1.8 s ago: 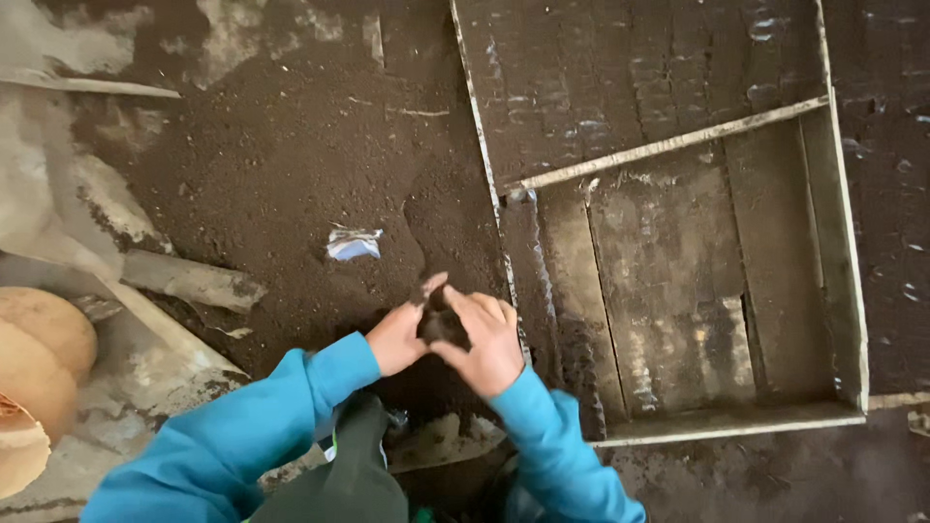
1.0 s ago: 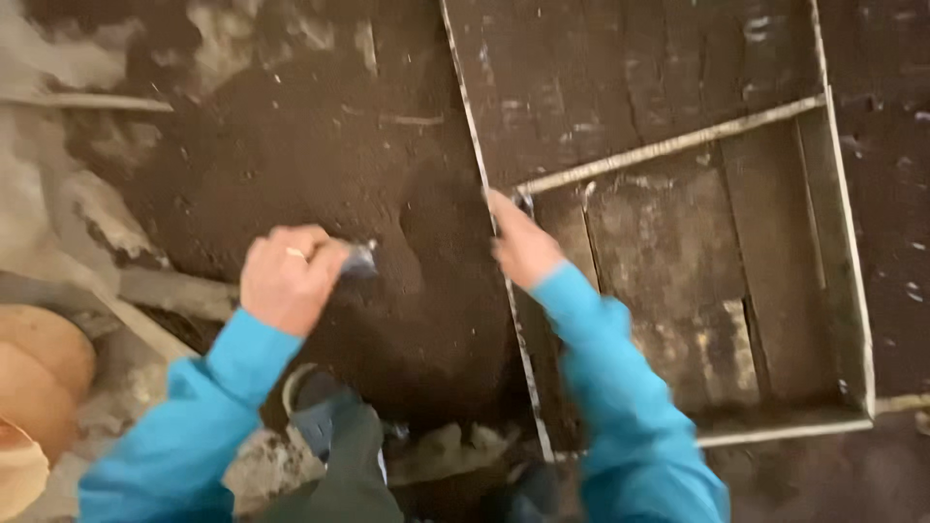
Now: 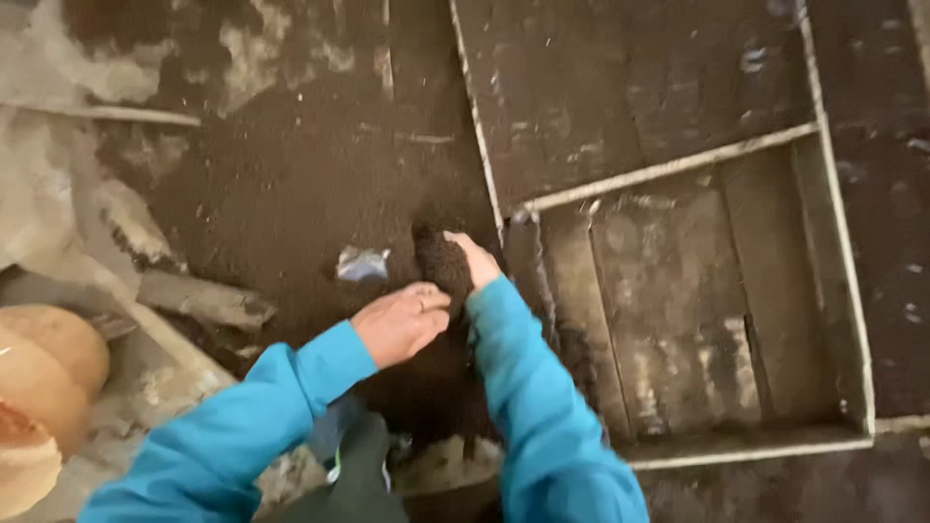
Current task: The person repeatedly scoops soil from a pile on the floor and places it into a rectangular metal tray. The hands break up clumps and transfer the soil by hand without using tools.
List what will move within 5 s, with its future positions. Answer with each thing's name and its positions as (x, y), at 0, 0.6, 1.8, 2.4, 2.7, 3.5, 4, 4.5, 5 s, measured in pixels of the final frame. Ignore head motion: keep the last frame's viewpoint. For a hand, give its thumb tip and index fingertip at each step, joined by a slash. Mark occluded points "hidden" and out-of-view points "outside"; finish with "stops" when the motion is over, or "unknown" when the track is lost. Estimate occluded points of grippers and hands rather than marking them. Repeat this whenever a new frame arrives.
small plastic seedling bag: (448, 314) (431, 342) (581, 302) hidden hidden hidden hidden hidden hidden
small plastic seedling bag: hidden hidden hidden (347, 262) (391, 291) (460, 319) (453, 305) (449, 309) (434, 357)
left hand: (441, 328)/(442, 322) (454, 379)/(446, 324) (365, 282)/(353, 230) (329, 254)/(326, 245) (379, 284)/(386, 279) (450, 302)/(455, 303) (455, 313)/(445, 317) (452, 321)/(440, 321) (438, 358)/(438, 325)
right hand: (433, 260)/(436, 244) (457, 358)/(454, 305) (591, 311)/(587, 290) (470, 201)/(448, 152) (430, 202)/(430, 204) (432, 197)/(443, 203) (478, 247)/(464, 234) (493, 292)/(484, 268) (496, 329)/(504, 300)

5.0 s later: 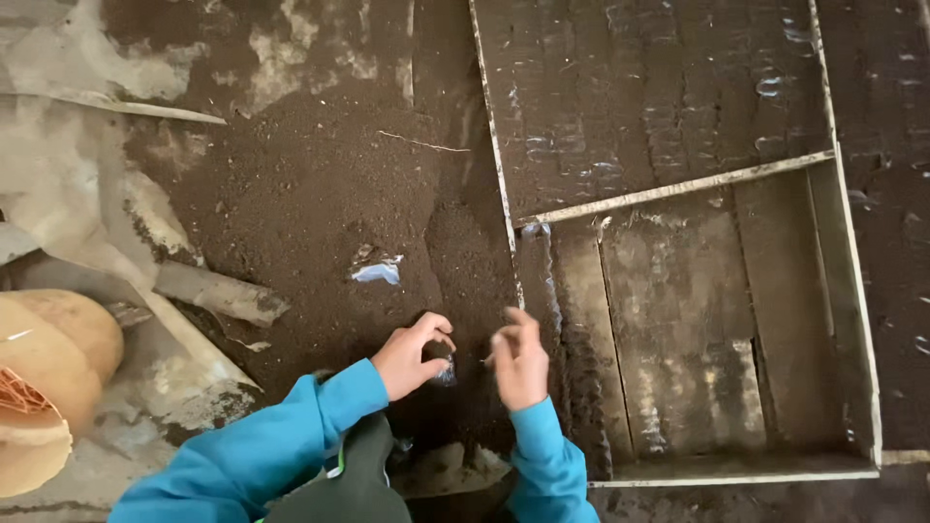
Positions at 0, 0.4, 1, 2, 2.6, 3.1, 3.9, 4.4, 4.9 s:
small plastic seedling bag: (439, 363) (434, 360) (438, 352) (569, 327) hidden hidden hidden hidden hidden
small plastic seedling bag: hidden hidden hidden (386, 262) (440, 328) (459, 323) (450, 307) (432, 363) (546, 313)
left hand: (443, 365)/(445, 332) (448, 380)/(456, 341) (454, 373)/(449, 337) (385, 273)/(366, 264) (452, 324)/(448, 325) (463, 338)/(462, 335) (452, 321)/(448, 318) (446, 389)/(432, 372) (403, 286)/(413, 279)
right hand: (501, 339)/(511, 312) (451, 366)/(448, 362) (472, 318)/(480, 306) (573, 335)/(567, 314) (458, 240)/(451, 233) (495, 256)/(486, 251) (477, 313)/(472, 276) (449, 336)/(446, 321) (552, 322)/(545, 300)

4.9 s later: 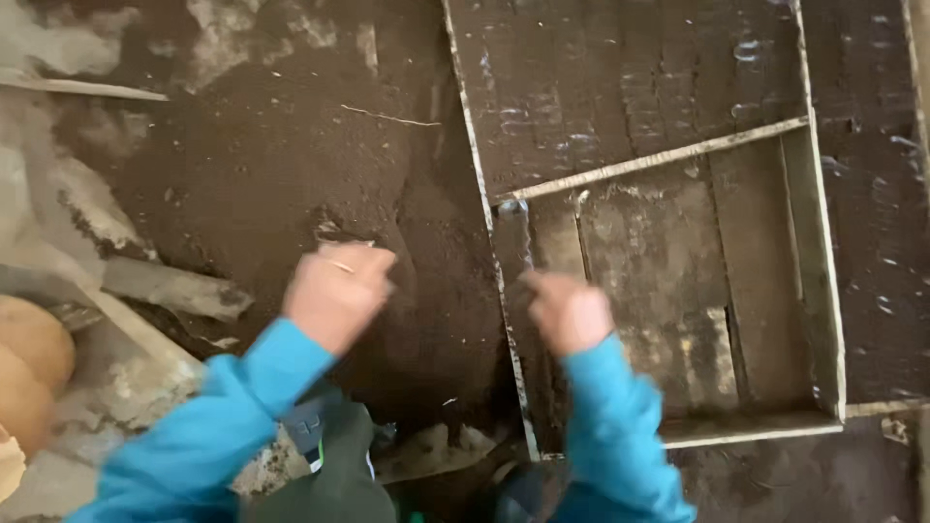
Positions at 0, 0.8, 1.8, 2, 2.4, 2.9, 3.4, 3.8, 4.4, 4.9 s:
small plastic seedling bag: hidden (398, 304) (440, 301) (434, 301) (434, 320) (420, 351) (430, 342) (558, 263) hidden hidden
small plastic seedling bag: hidden hidden hidden hidden hidden hidden hidden (355, 254) (365, 268) (431, 332)
left hand: (375, 272)/(386, 264) (390, 285)/(398, 292) (438, 319)/(437, 308) (428, 317)/(427, 310) (436, 320)/(439, 315) (430, 365)/(441, 333) (437, 360)/(409, 356) (342, 260)/(337, 254) (342, 263)/(348, 265) (424, 318)/(422, 326)
right hand: (533, 299)/(525, 277) (413, 210)/(423, 198) (428, 224)/(440, 226) (440, 213)/(436, 216) (445, 331)/(445, 278) (419, 345)/(421, 336) (421, 366)/(434, 311) (565, 269)/(553, 251) (412, 225)/(431, 183) (443, 253)/(443, 252)

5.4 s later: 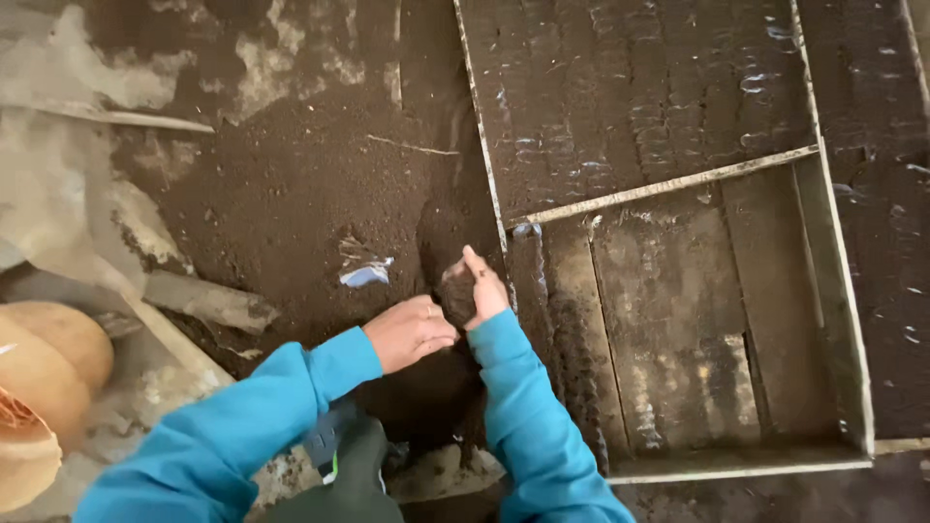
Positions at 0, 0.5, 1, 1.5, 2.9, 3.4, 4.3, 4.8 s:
small plastic seedling bag: (450, 331) (456, 336) (450, 318) (440, 325) (544, 307) hidden hidden hidden
small plastic seedling bag: hidden hidden hidden hidden hidden (367, 273) (448, 317) (440, 320)
left hand: (453, 342)/(454, 339) (460, 340)/(465, 343) (439, 330)/(443, 321) (444, 328)/(435, 328) (378, 287)/(378, 274) (338, 260)/(346, 262) (447, 330)/(438, 324) (435, 327)/(428, 327)
right hand: (460, 249)/(449, 265) (432, 238)/(439, 241) (443, 242)/(446, 250) (448, 340)/(452, 285) (553, 315)/(543, 288) (541, 282)/(538, 249) (462, 251)/(479, 240) (469, 263)/(441, 273)

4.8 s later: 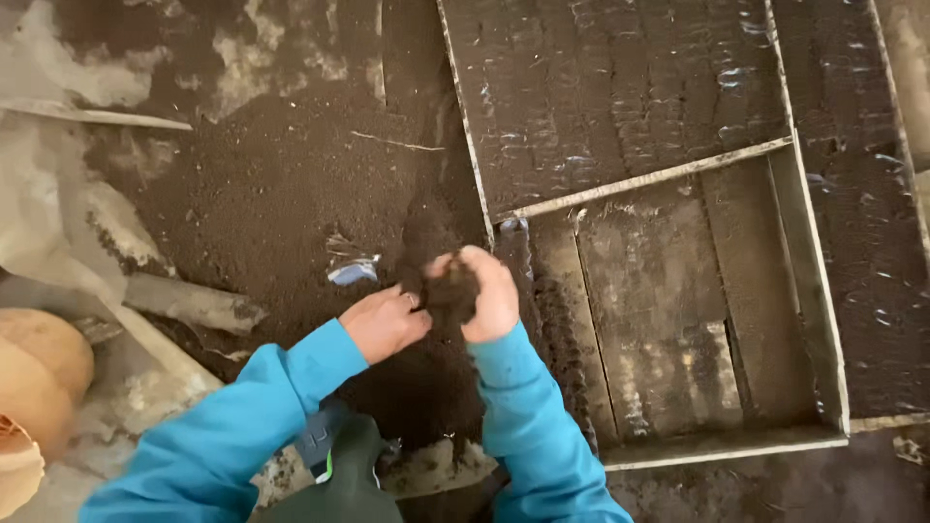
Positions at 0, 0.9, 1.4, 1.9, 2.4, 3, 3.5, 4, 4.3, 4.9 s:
small plastic seedling bag: (430, 315) (433, 338) (407, 351) (421, 352) (544, 272) hidden hidden hidden hidden hidden
small plastic seedling bag: hidden hidden hidden hidden (363, 268) (419, 314) (431, 304) (431, 307) (418, 362) (412, 350)
left hand: (425, 323)/(418, 322) (436, 346)/(431, 342) (425, 377)/(428, 345) (429, 359)/(427, 335) (356, 275)/(351, 262) (400, 304)/(410, 303) (435, 318)/(427, 313) (435, 319)/(432, 317) (433, 383)/(427, 342) (429, 367)/(424, 352)
right hand: (458, 256)/(431, 267) (444, 355)/(456, 292) (413, 346)/(419, 339) (412, 365)/(427, 317) (556, 275)/(541, 258) (414, 234)/(425, 235) (444, 240)/(455, 233) (461, 306)/(450, 274) (446, 359)/(428, 339) (434, 307)/(432, 294)

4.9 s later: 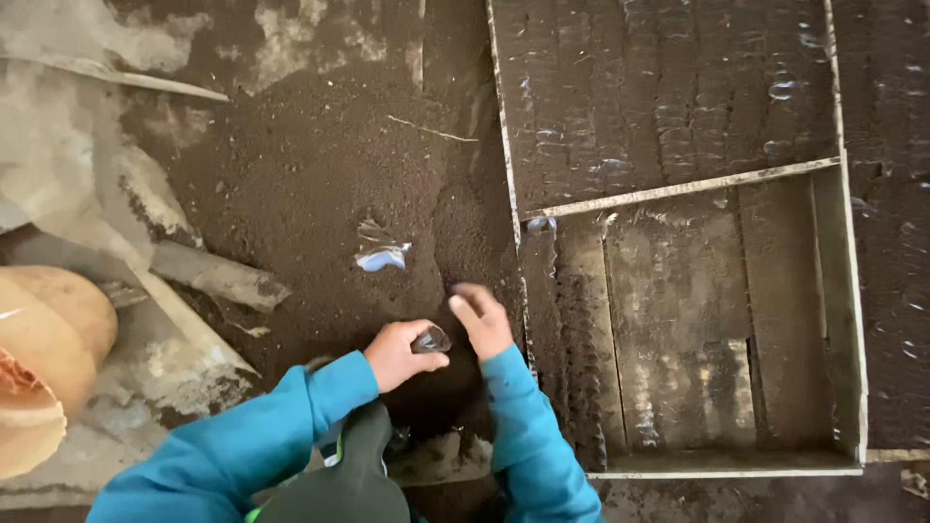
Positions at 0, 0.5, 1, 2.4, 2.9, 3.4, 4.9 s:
small plastic seedling bag: (430, 341) (450, 342) (562, 269) hidden hidden hidden hidden
small plastic seedling bag: hidden hidden (391, 252) (447, 294) (430, 341) (458, 331) hidden
left hand: (446, 360)/(442, 343) (464, 357)/(464, 281) (388, 254)/(368, 254) (448, 313)/(442, 307) (445, 369)/(436, 326) (455, 348)/(472, 286) (466, 327)/(463, 327)
right hand: (456, 300)/(454, 286) (449, 356)/(453, 328) (569, 274)/(558, 256) (475, 235)/(473, 238) (466, 313)/(486, 281) (459, 347)/(465, 317) (460, 247)/(458, 248)

